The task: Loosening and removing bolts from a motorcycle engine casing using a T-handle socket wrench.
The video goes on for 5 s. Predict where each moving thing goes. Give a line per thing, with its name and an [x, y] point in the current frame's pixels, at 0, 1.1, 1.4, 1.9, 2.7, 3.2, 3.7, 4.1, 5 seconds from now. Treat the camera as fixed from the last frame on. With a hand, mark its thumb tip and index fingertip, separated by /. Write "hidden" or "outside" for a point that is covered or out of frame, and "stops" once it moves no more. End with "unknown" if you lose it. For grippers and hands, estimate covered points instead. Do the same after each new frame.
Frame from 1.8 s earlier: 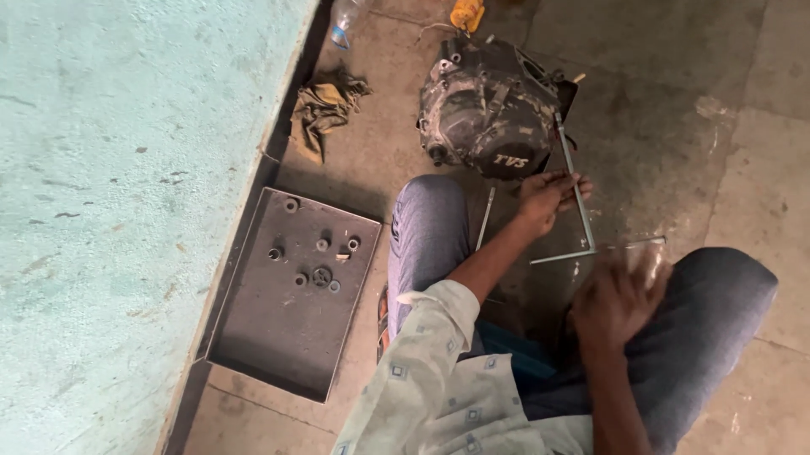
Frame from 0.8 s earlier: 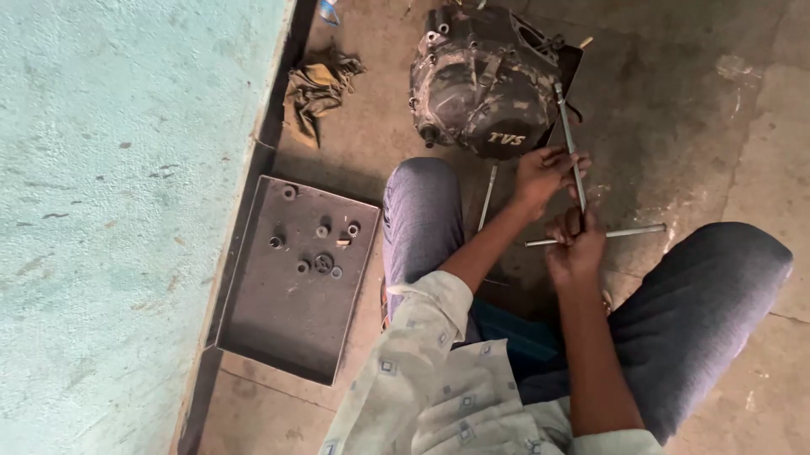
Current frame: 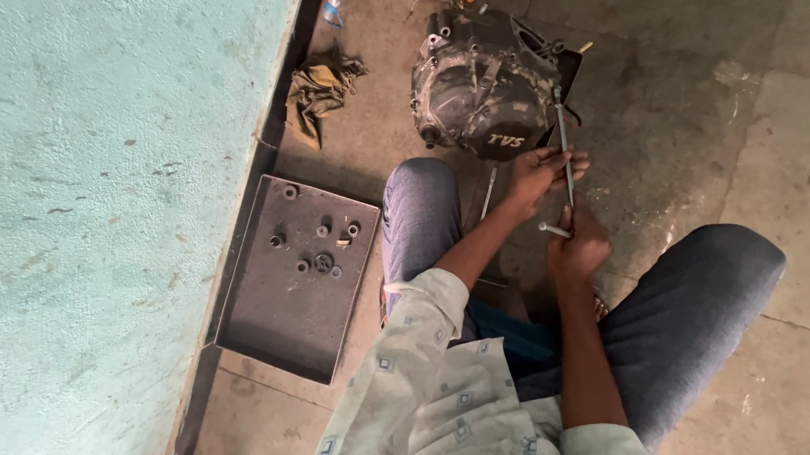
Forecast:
right hand: [567, 207]/[571, 195] [603, 208]/[588, 207] [602, 225]/[609, 190] [582, 200]/[584, 181] [582, 203]/[584, 184] [573, 204]/[583, 180] [577, 204]/[583, 182] [577, 210]/[584, 183] [605, 194]/[578, 191]

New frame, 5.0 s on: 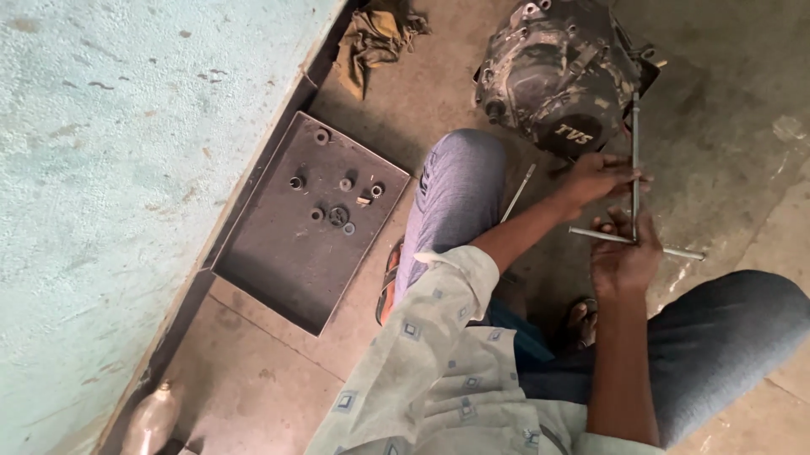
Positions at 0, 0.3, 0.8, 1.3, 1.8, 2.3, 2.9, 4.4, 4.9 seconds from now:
steel T-handle socket wrench: [635, 173] [631, 176] [639, 163] [644, 166] [636, 168] [642, 164] [643, 160] [632, 142] [643, 139]
left hand: [637, 170]/[642, 171] [637, 170]/[638, 175] [646, 171]/[655, 171] [651, 168]/[655, 170] [642, 166]/[651, 169] [644, 167]/[653, 169] [649, 164]/[657, 168] [632, 144]/[647, 137] [645, 149]/[655, 153]
right hand: [657, 217]/[630, 207] [630, 237]/[692, 211] [632, 217]/[642, 190] [640, 211]/[636, 198] [630, 214]/[639, 190] [637, 209]/[648, 188] [644, 206]/[648, 184] [640, 196]/[644, 180] [649, 234]/[667, 218]

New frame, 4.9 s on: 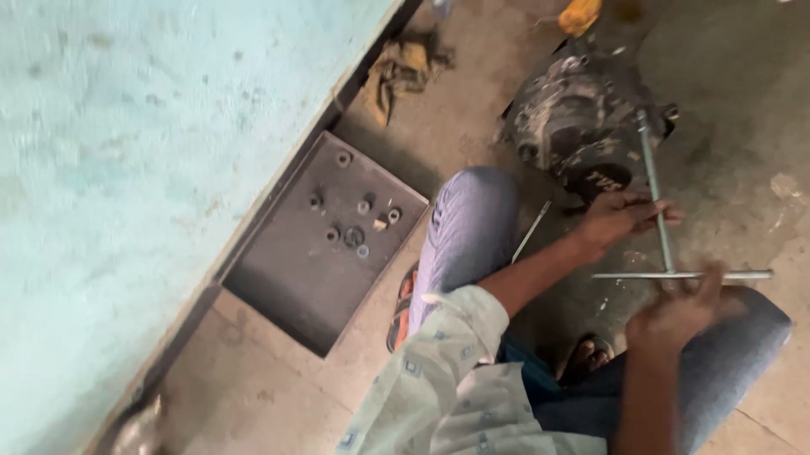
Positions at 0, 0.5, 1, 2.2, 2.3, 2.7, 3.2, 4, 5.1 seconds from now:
steel T-handle socket wrench: [656, 198] [662, 212] [646, 217] [633, 213] [632, 209] [629, 214] [627, 210] stops
left hand: [657, 208]/[665, 212] [661, 205]/[668, 210] [649, 201]/[653, 204] [634, 187]/[640, 191] [634, 185]/[640, 189] [628, 185]/[635, 189] [625, 182]/[643, 192] [629, 187]/[639, 198] [626, 176]/[637, 184]
right hand: [660, 289]/[678, 276] [664, 284]/[687, 271] [682, 309]/[716, 266] [601, 326]/[622, 291] [605, 320]/[623, 286] [594, 324]/[605, 296] [630, 284]/[648, 266] [637, 306]/[639, 290] [638, 308]/[647, 283]

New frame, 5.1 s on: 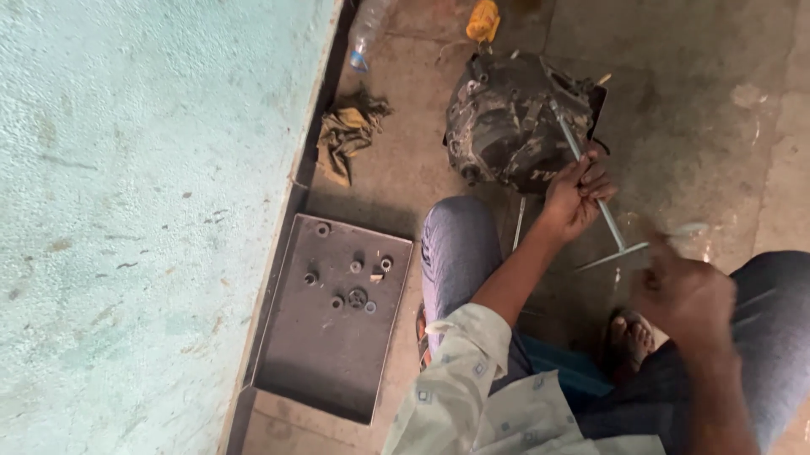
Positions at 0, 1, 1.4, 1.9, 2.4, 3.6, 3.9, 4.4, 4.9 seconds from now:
steel T-handle socket wrench: [590, 181] [585, 189] [591, 188] [586, 188] [586, 185] [593, 170] [600, 175] [608, 175] [621, 179]
left hand: [578, 154]/[590, 160] [573, 153]/[583, 153] [576, 150]/[588, 150] [573, 151]/[587, 147] [583, 163]/[611, 163] [596, 159]/[611, 163] [603, 162]/[615, 167] [615, 162]/[623, 173] [625, 163]/[635, 176]
right hand: [638, 280]/[638, 252] [637, 281]/[648, 233] [633, 280]/[640, 258] [625, 279]/[636, 269] [626, 250]/[600, 261] [622, 240]/[636, 223] [650, 219]/[639, 227] [641, 233]/[643, 231] [645, 248]/[670, 227]

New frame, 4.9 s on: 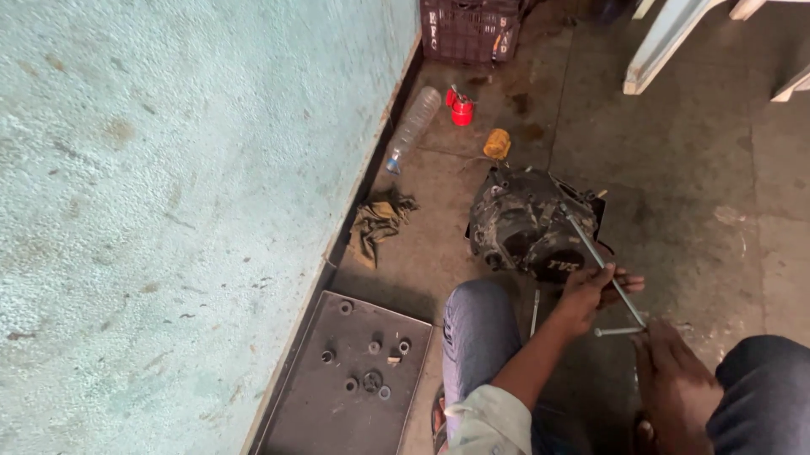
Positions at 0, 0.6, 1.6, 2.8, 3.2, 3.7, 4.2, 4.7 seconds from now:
steel T-handle socket wrench: [610, 278] [612, 283] [601, 278] [608, 282] [619, 282] [613, 290] [614, 281] [621, 291]
right hand: [637, 340]/[656, 322] [669, 347]/[702, 337] [639, 323]/[634, 321] [642, 337]/[653, 325] [672, 340]/[668, 342] [657, 335]/[642, 351] [633, 324]/[630, 298] [680, 330]/[673, 316]

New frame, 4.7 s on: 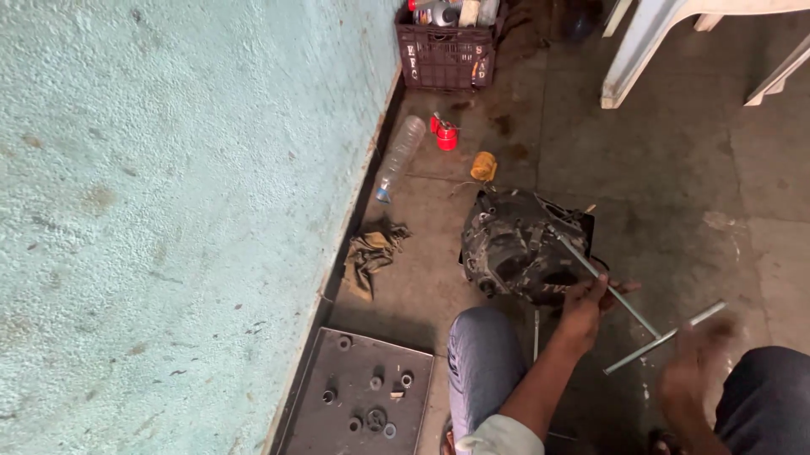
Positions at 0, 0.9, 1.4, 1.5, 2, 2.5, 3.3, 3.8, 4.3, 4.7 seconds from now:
steel T-handle socket wrench: [610, 289] [611, 287] [606, 284] [611, 288] [598, 282] [608, 282] [607, 281] [602, 279] [603, 278] [597, 274]
left hand: [604, 274]/[617, 287] [609, 275]/[617, 285] [600, 270]/[611, 281] [603, 268]/[617, 278] [595, 270]/[606, 278] [598, 265]/[614, 277] [601, 265]/[611, 275] [600, 262]/[610, 272] [600, 260]/[610, 271] [594, 259]/[608, 270]
right hand: [670, 323]/[662, 310] [646, 335]/[662, 322] [649, 338]/[650, 326] [656, 335]/[649, 342] [639, 345]/[648, 308] [678, 303]/[666, 298] [682, 340]/[685, 309] [644, 317]/[642, 308] [662, 307]/[634, 305] [623, 320]/[622, 286]

